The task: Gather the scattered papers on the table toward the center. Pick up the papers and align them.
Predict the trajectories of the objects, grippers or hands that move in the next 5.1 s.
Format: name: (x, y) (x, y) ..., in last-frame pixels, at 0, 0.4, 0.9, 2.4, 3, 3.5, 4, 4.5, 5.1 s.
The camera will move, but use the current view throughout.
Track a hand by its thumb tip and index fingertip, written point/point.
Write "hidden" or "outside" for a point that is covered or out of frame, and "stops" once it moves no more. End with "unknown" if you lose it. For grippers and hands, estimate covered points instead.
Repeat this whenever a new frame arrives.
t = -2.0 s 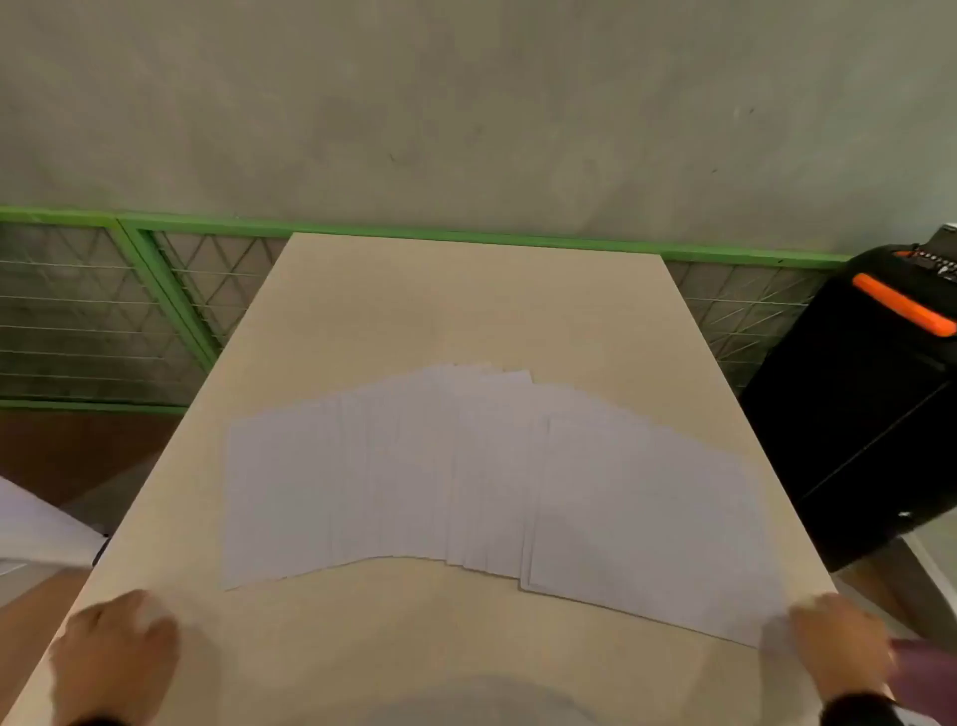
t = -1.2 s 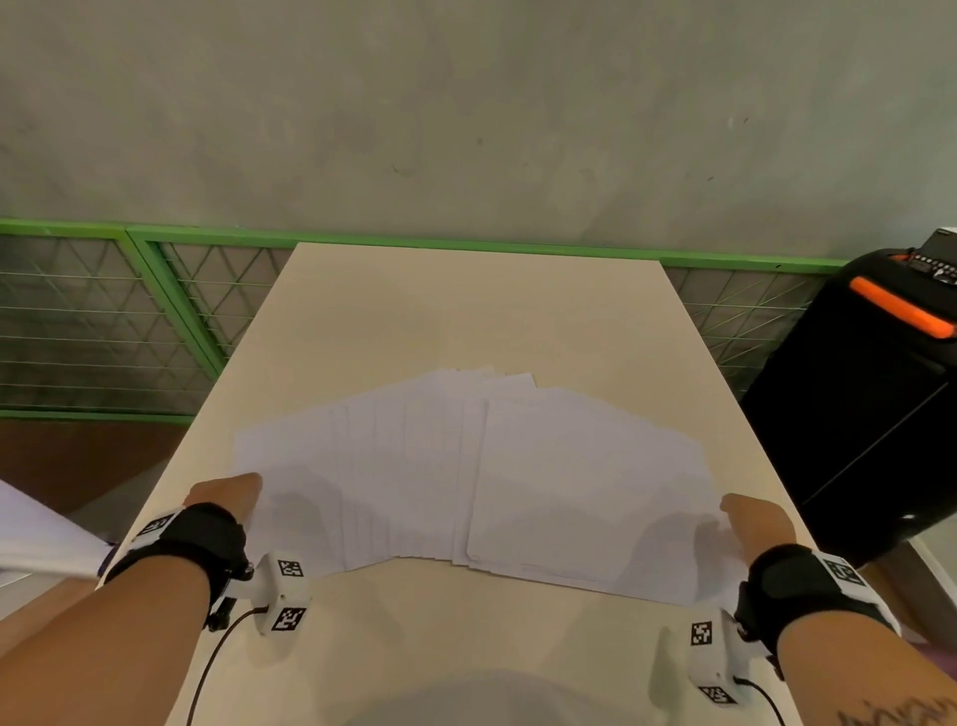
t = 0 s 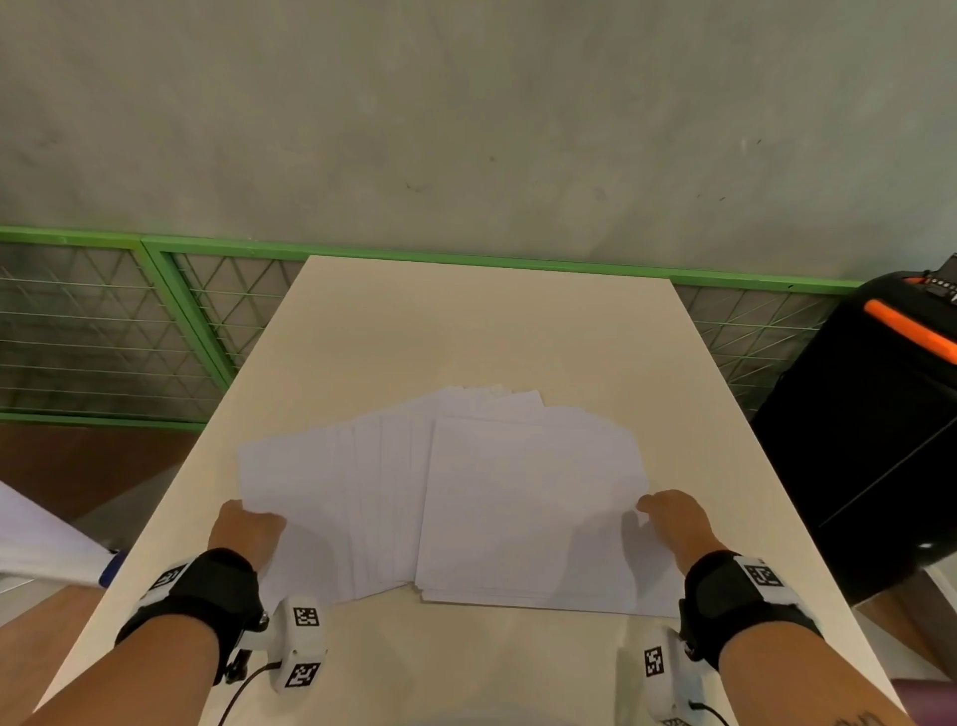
stack of white papers: (453, 501) (443, 505) (420, 516) (431, 537) (508, 397) (500, 450) (496, 450) (496, 440) (491, 452)
left hand: (277, 526)/(245, 517) (274, 528)/(244, 522) (289, 508)/(248, 515) (335, 540)/(336, 523) (409, 428)/(405, 412) (418, 458)/(400, 430) (418, 447)/(395, 399) (416, 427)/(402, 399) (426, 428)/(406, 395)
right hand: (643, 508)/(648, 515) (610, 499)/(615, 514) (544, 487)/(552, 496) (529, 496)/(540, 505) (651, 419)/(641, 401) (614, 446)/(621, 421) (601, 446)/(608, 406) (596, 431)/(599, 422) (586, 433)/(593, 401)

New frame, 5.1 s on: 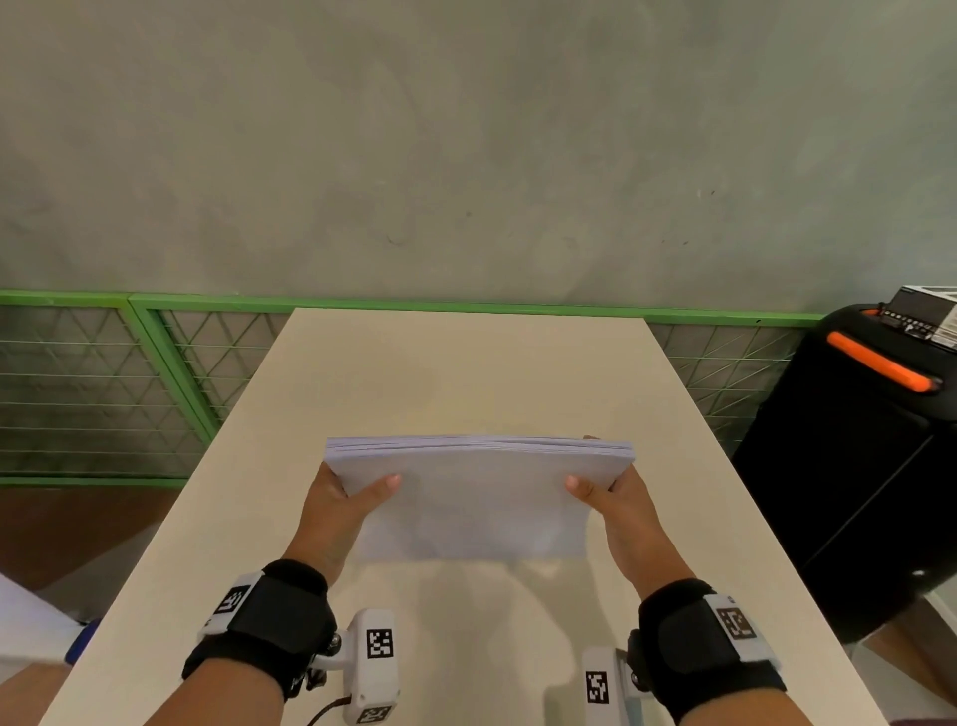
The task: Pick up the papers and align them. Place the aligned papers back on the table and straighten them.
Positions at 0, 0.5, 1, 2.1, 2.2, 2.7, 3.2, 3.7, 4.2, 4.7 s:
stack of white papers: (477, 497) (477, 471) (483, 488) (491, 472) (491, 466) (480, 421) (489, 475) stops
left hand: (405, 480)/(386, 446) (377, 442)/(373, 434) (347, 428)/(375, 431) (409, 450)/(408, 427) (408, 438)/(412, 417) (397, 379)/(266, 309) (418, 451)/(417, 419) (417, 386)/(410, 395) (371, 378)/(400, 389) (424, 450)/(408, 414)
right hand: (562, 478)/(570, 444) (578, 447)/(579, 438) (608, 440)/(591, 439) (513, 445)/(534, 352) (517, 432)/(522, 360) (572, 425)/(566, 413) (559, 471)/(556, 455) (575, 420)/(578, 401) (611, 393)/(605, 407) (571, 460)/(584, 419)

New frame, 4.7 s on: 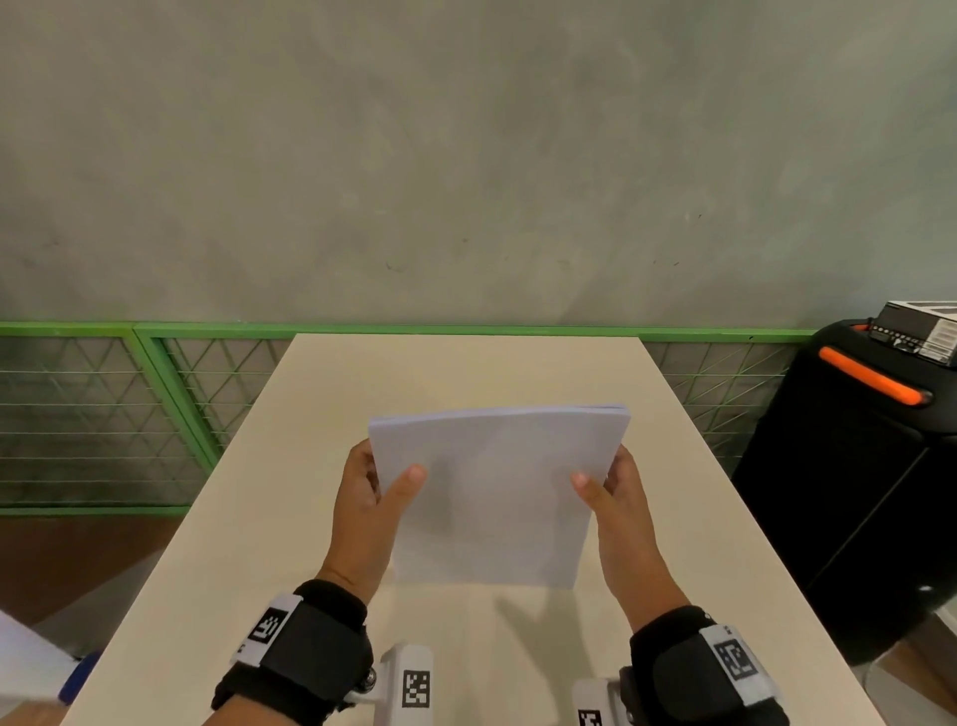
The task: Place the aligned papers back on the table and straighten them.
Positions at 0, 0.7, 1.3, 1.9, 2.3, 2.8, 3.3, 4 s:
stack of white papers: (493, 495) (489, 489) (487, 491) (490, 479) (487, 466) (468, 510) stops
left hand: (424, 473)/(408, 438) (413, 450)/(409, 432) (425, 466)/(412, 439) (413, 501)/(415, 471) (408, 536)/(408, 510) (398, 548)/(393, 546) (393, 548)/(391, 520) (395, 554)/(375, 560)
right hand: (569, 480)/(580, 439) (563, 456)/(570, 439) (559, 468)/(568, 431) (575, 511)/(565, 489) (567, 538)/(557, 526) (554, 539)/(540, 545) (550, 557)/(539, 532) (555, 560)/(549, 539)

